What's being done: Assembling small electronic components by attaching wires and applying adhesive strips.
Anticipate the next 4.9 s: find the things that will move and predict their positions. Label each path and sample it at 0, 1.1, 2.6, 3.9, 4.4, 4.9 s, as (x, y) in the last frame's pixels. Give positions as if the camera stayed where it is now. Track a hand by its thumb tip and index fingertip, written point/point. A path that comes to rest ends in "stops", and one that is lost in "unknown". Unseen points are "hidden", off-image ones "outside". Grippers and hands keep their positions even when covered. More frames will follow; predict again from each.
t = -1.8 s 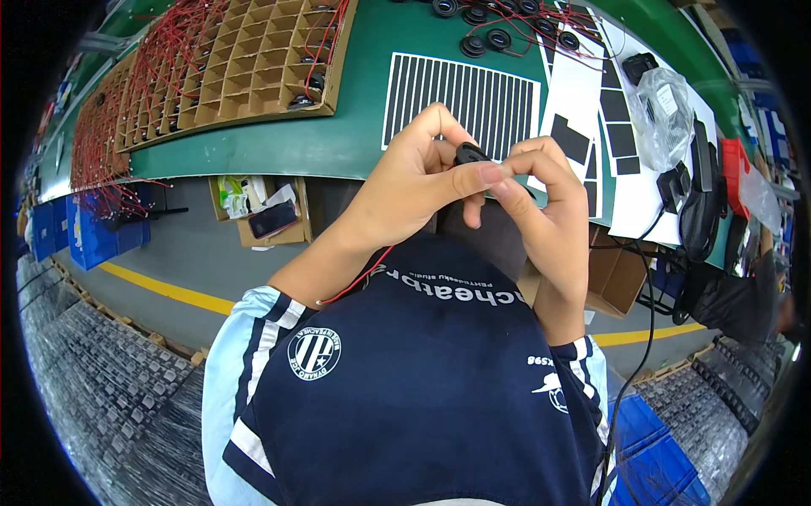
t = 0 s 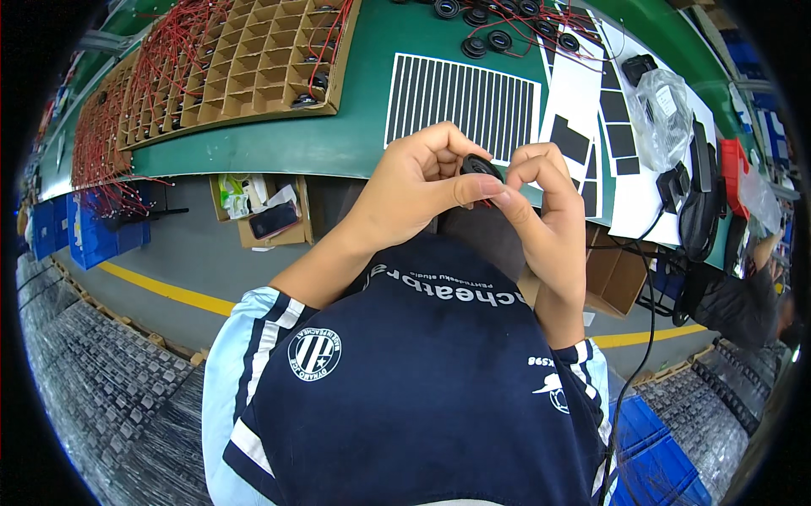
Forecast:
small round black speaker with red wires: (479, 171) (490, 182) (472, 199) (345, 198) (269, 38) (304, 31)
left hand: (487, 173)/(487, 160) (483, 163)/(479, 127) (491, 157)/(492, 129) (365, 212)/(347, 189) (283, 43)/(270, 31) (307, 40)/(300, 23)
right hand: (493, 193)/(511, 194) (478, 209)/(510, 143) (443, 223)/(565, 132) (554, 141)/(567, 121) stops

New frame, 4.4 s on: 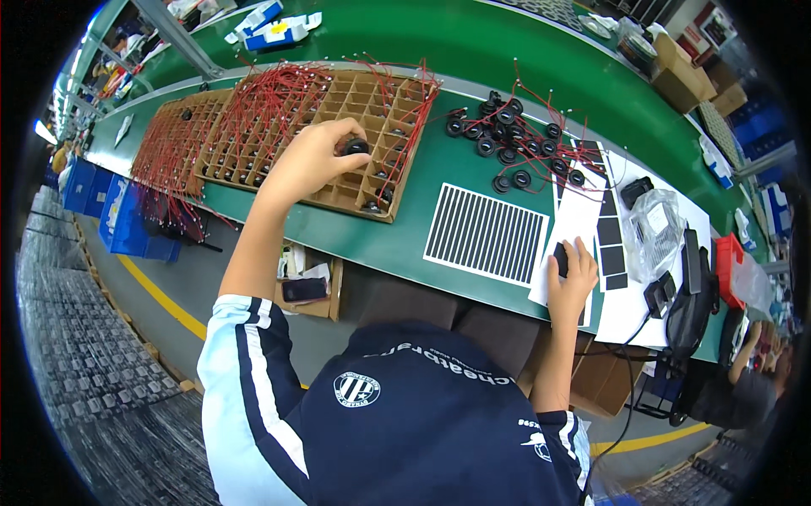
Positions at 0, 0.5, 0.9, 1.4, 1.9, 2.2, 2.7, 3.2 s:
small round black speaker with red wires: (355, 148) (380, 149) (371, 122) hidden hidden hidden hidden hidden
small round black speaker with red wires: (502, 183) (502, 183) (502, 183) (502, 183) (502, 183) (502, 183) (489, 189) (494, 236)
left hand: (365, 157)/(356, 142) (380, 157)/(377, 140) (359, 124)/(372, 108) (391, 123)/(398, 115) (497, 174)/(482, 160) (502, 176)/(473, 160) (490, 175)/(477, 175) (504, 215)/(479, 204)
right hand: (555, 261)/(567, 244) (558, 258)/(565, 248) (559, 258)/(567, 247) (559, 258)/(567, 249) (555, 256)/(568, 246) (561, 254)/(569, 248) (561, 255)/(569, 253) (570, 252)/(576, 252)

